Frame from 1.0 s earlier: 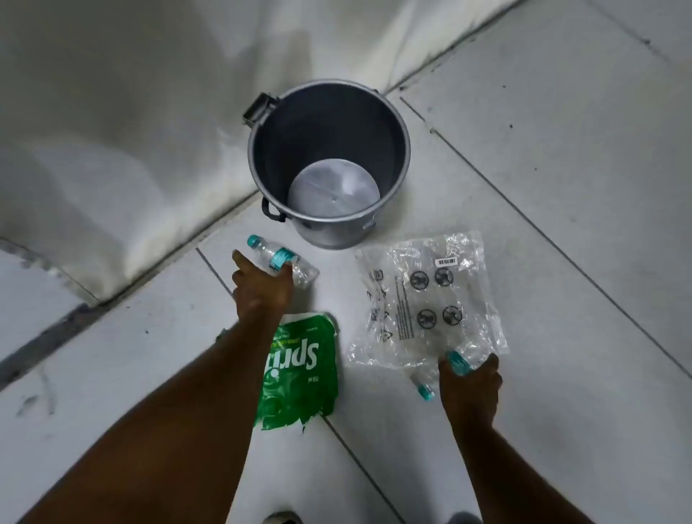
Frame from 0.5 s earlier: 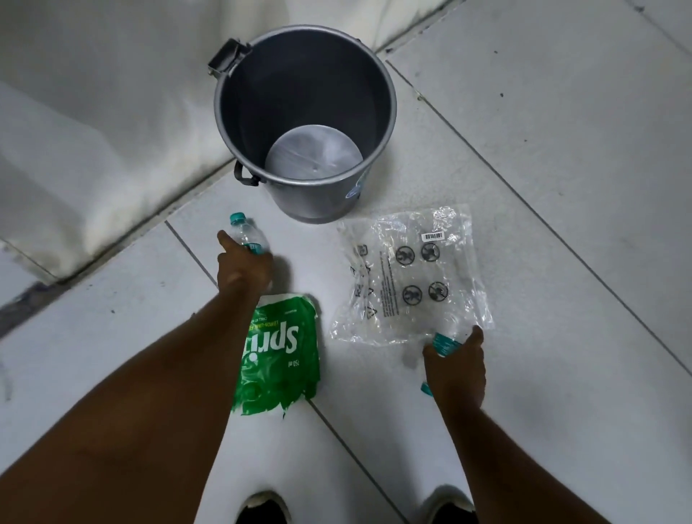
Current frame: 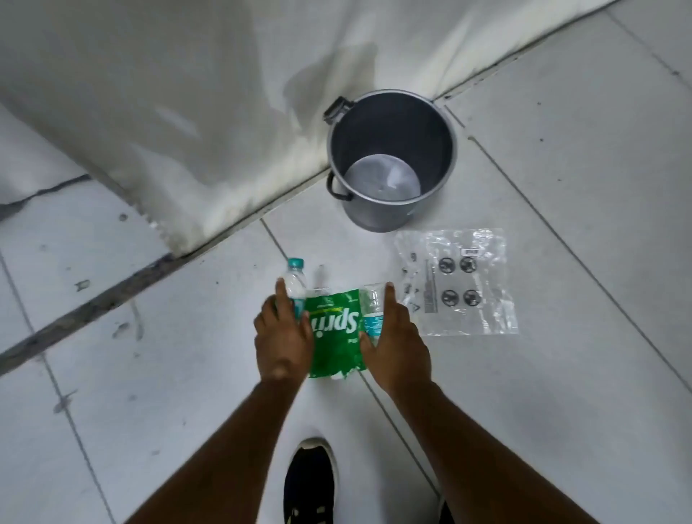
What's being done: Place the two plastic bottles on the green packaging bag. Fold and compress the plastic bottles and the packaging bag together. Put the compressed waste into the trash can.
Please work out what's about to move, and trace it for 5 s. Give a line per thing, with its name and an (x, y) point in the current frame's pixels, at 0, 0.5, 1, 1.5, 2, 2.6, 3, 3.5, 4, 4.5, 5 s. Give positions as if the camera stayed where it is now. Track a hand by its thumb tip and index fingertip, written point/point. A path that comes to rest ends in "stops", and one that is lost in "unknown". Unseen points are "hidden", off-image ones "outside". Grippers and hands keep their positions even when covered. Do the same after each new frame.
small clear plastic bottle with teal cap: (296, 292) (305, 323) (310, 323) (315, 319) (403, 297) (458, 260) (457, 267) (454, 269) (477, 261) (479, 98) (391, 128)
small clear plastic bottle with teal cap: (373, 319) (345, 325) (336, 321) (335, 320) (428, 305) (474, 262) (477, 266) (474, 266) (498, 264) (514, 102) (408, 138)
green Sprite packaging bag: (334, 333) (334, 333) (334, 333) (335, 335) (417, 329) (468, 277) (472, 276) (467, 281) (494, 278) (506, 125) (405, 151)
clear printed plastic bag: (456, 282) (456, 282) (456, 282) (456, 282) (456, 282) (456, 282) (456, 282) (454, 275) (476, 270) (471, 115) (388, 148)
left hand: (306, 312)/(279, 280) (309, 338)/(290, 314) (320, 335)/(299, 306) (329, 333)/(305, 298) (426, 320)/(391, 272) (476, 273)/(447, 247) (471, 278)/(442, 248) (474, 281)/(438, 249) (502, 279)/(461, 245) (520, 134)/(458, 89) (416, 148)/(392, 121)
right hand: (360, 332)/(392, 282) (333, 349)/(342, 304) (326, 338)/(343, 289) (330, 336)/(343, 289) (420, 328)/(443, 270) (471, 279)/(479, 237) (470, 282)/(484, 238) (465, 284)/(477, 238) (491, 284)/(506, 231) (501, 146)/(530, 55) (408, 158)/(410, 110)

